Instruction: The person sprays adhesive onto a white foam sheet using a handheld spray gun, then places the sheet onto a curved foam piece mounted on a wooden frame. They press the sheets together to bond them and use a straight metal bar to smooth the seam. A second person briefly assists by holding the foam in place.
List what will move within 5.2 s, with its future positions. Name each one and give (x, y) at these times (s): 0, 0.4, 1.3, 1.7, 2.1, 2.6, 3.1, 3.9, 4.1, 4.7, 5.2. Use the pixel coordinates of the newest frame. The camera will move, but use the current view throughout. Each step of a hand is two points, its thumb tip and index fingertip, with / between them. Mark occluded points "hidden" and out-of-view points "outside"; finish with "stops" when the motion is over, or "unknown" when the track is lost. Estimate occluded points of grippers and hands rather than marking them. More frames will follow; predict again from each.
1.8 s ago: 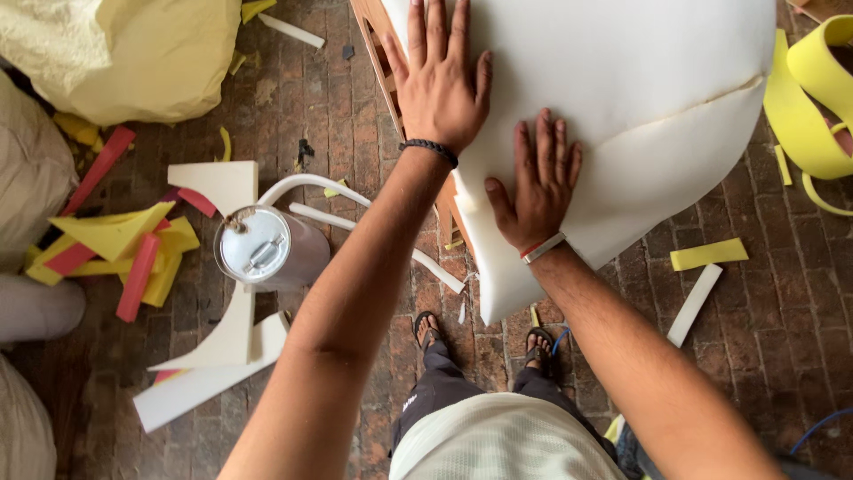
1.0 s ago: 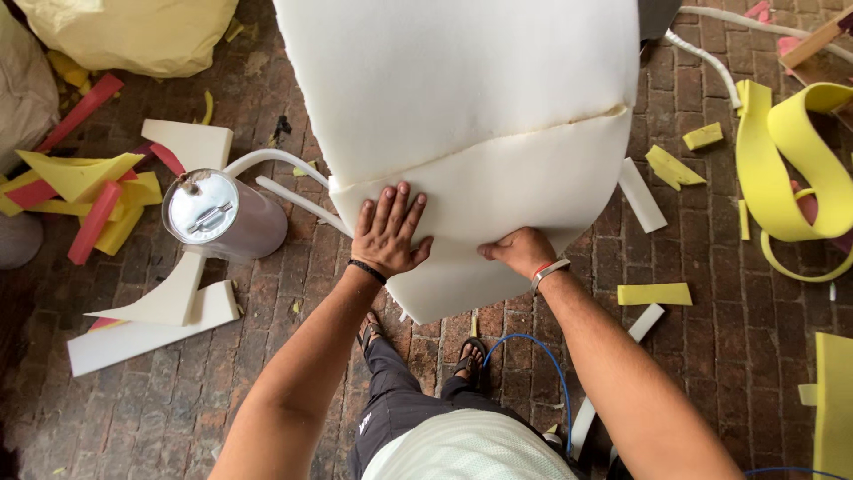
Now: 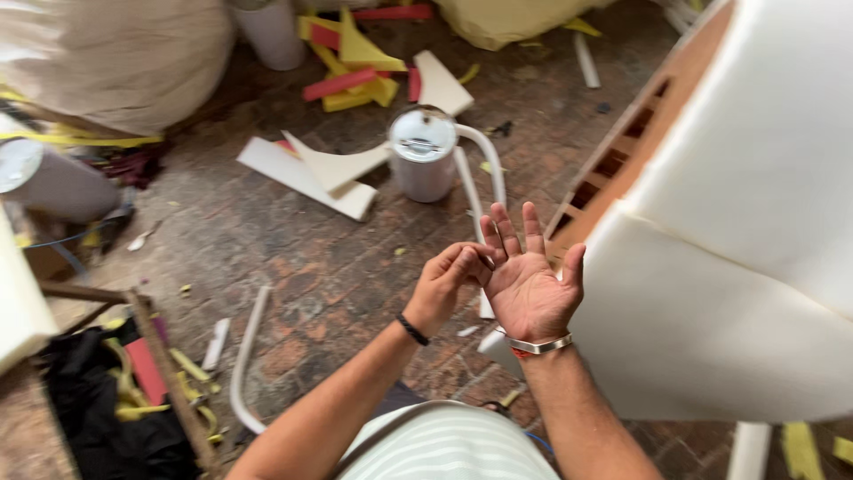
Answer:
left hand: (465, 251)/(485, 252) (423, 244)/(440, 279) (812, 383)/outside (794, 346)/(815, 340) (783, 360)/(828, 318) (774, 342)/(812, 308) (741, 398)/(779, 379) (503, 273)/(524, 273) (400, 269)/(430, 277) outside outside
right hand: (587, 245)/(526, 202) (488, 268)/(455, 236) (814, 372)/outside (799, 342)/(820, 339) (826, 361)/(833, 337) (805, 374)/(798, 356) (670, 391)/(676, 392) (638, 278)/(572, 237) (503, 257)/(440, 230) outside outside

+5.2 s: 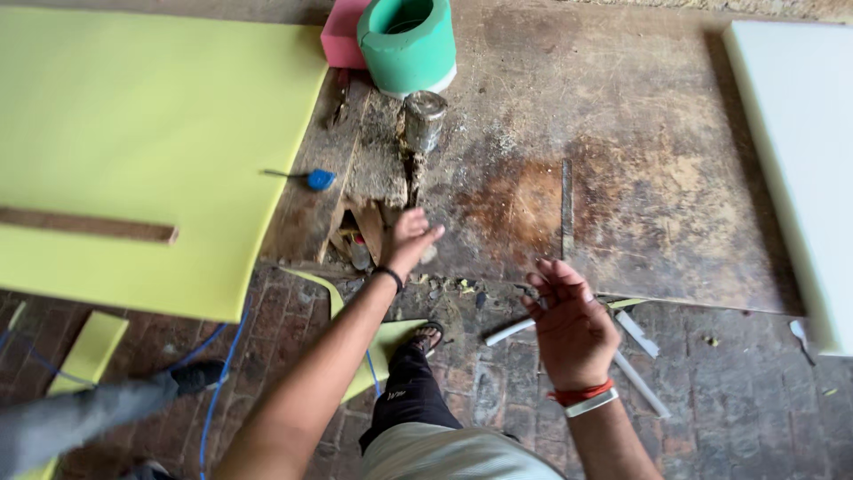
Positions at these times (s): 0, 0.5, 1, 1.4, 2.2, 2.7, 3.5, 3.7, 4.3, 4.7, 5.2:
glue-crusted metal spray gun with blue hose: (422, 131) (429, 138) (402, 129) (526, 298) outside hidden hidden hidden hidden hidden hidden
left hand: (446, 228)/(422, 209) (448, 165)/(409, 119) (413, 161)/(378, 94) (526, 324)/(556, 177) outside outside outside outside outside unknown
right hand: (589, 293)/(559, 263) (534, 293)/(523, 279) (483, 347)/(477, 336) (434, 395)/(501, 394) outside outside unknown

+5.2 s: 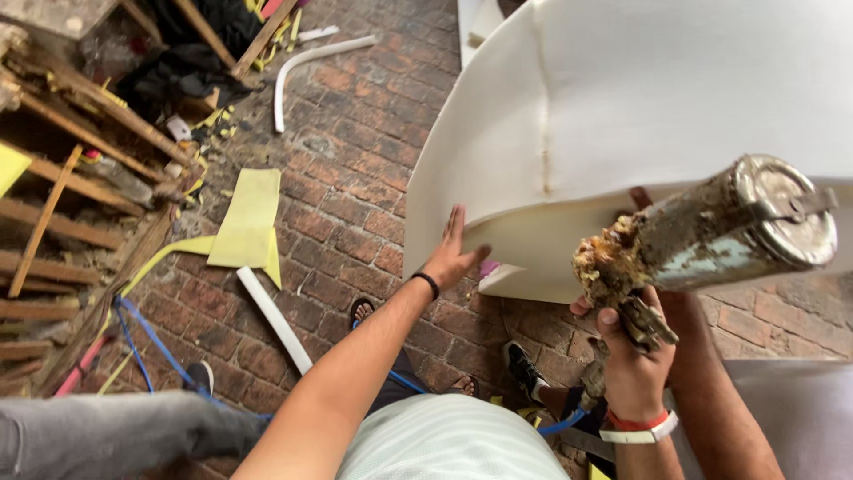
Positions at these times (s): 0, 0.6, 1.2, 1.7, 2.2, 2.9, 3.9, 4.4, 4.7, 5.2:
glue-crusted metal spray gun with blue hose: (697, 240) (376, 18) outside outside outside outside hidden hidden hidden hidden
long flat metal blade: hidden hidden outside outside outside outside outside outside outside (778, 111)
left hand: (495, 247)/(460, 203) (327, 177)/(333, 163) (190, 20)/outside (24, 33)/(26, 33) (20, 53)/(25, 58) (57, 60)/(17, 52) (407, 27)/(418, 20) (507, 71)/(529, 65) (565, 131)/(637, 81) (614, 131)/(701, 66)
right hand: (603, 305)/(609, 277) (347, 97)/(350, 79) outside (119, 1)/outside outside (182, 14)/(184, 13) (551, 118)/(558, 117) (632, 87)/(638, 91) (752, 34)/(764, 32) (589, 195)/(601, 198)

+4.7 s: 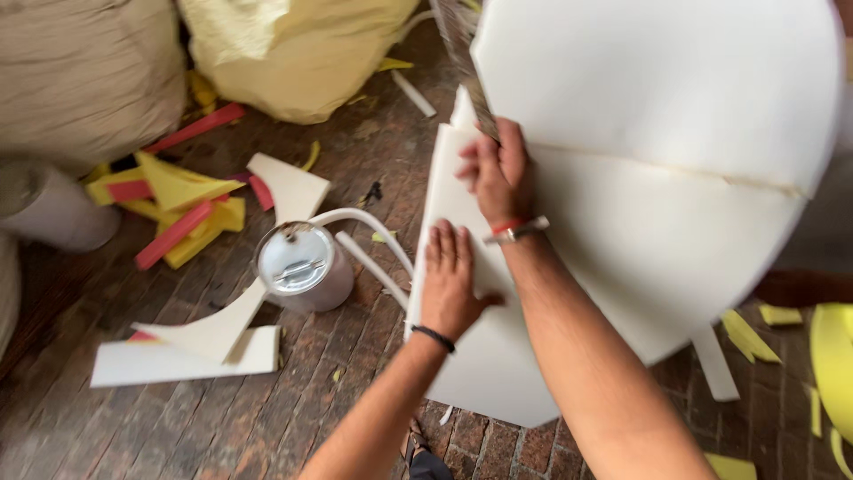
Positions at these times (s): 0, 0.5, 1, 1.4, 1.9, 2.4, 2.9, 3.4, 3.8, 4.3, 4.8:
long flat metal blade: (464, 67) (802, 174) (830, 341) (812, 433) outside (851, 434) outside (802, 364) (806, 354) (797, 411) (722, 454)
left hand: (503, 302)/(460, 228) (492, 248)/(451, 168) (433, 366)/(383, 303) (395, 362)/(368, 326) (629, 330)/(641, 270) (677, 324)/(691, 260) (663, 319)/(676, 256) (667, 340)/(682, 274) (661, 344)/(679, 277) (658, 346)/(676, 281) (656, 359)/(671, 287)
right hand: (487, 134)/(479, 123) (681, 306)/(676, 291) (675, 409)/(677, 395) (653, 472)/(663, 444) outside (692, 461)/(733, 434) (696, 425)/(732, 394) (659, 405)/(692, 378) (649, 401)/(677, 376) (639, 429)/(667, 407) (607, 461)/(635, 445)

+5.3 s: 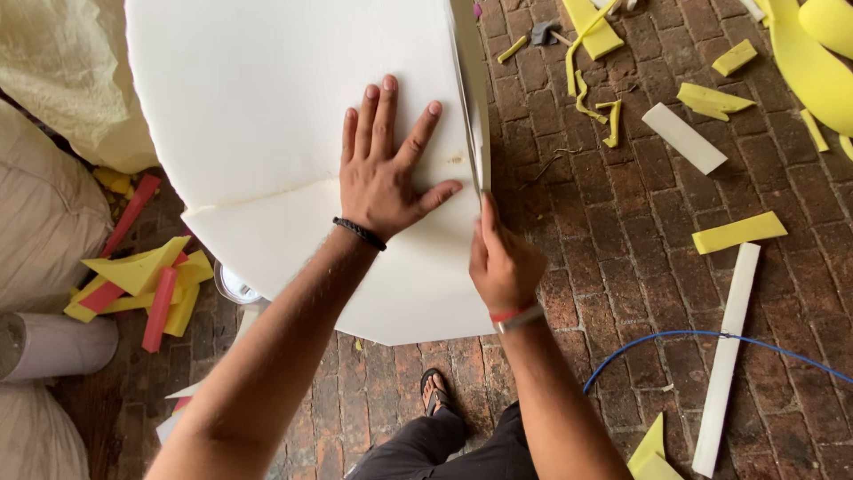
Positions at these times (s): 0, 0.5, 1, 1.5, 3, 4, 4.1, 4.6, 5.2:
long flat metal blade: (468, 123) (534, 157) (527, 68) outside outside outside outside outside (475, 70)
thin white foam strip: hidden (470, 111) (470, 111) (500, 53) (494, 121) stops
left hand: (462, 185)/(433, 103) (441, 188)/(419, 128) (439, 185)/(420, 125) (445, 184)/(431, 125) outside outside outside outside (441, 54)/outside
right hand: (480, 237)/(489, 213) (504, 283)/(521, 262) (512, 174)/(515, 186) (527, 51)/(532, 65) outside outside (459, 11)/outside (468, 95)/(474, 40) (481, 189)/(495, 167)

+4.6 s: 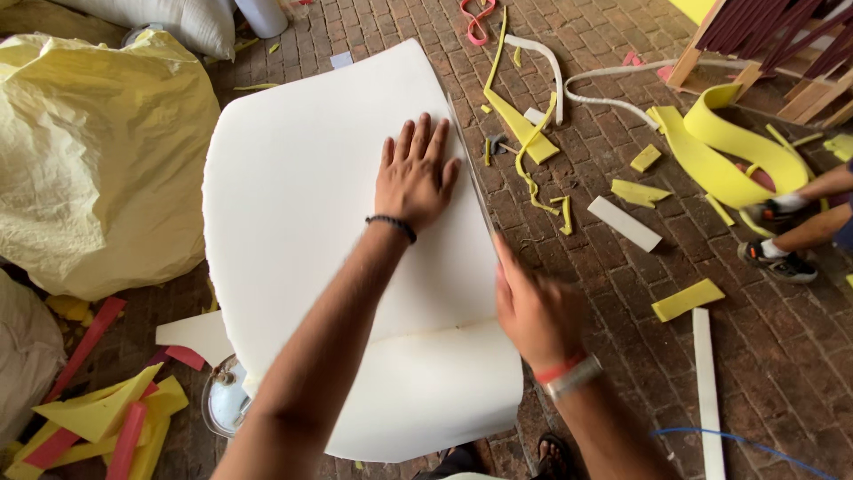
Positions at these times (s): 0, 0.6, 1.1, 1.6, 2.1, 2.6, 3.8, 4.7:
long flat metal blade: (473, 173) (490, 238) (497, 297) (485, 286) (486, 292) (497, 346) (499, 345) (557, 316)
left hand: (455, 155)/(439, 115) (465, 231)/(456, 183) (483, 319)/(471, 272) (474, 306)/(460, 261) (472, 305)/(458, 264) (487, 352)/(480, 313) (479, 361)/(469, 338) (479, 351)/(475, 337)
right hand: (495, 265)/(498, 230) (506, 328)/(516, 310) (510, 375)/(516, 358) (502, 373)/(507, 354) (501, 379)/(510, 365) (506, 406)/(517, 394) (505, 386)/(512, 380) (528, 380)/(530, 365)

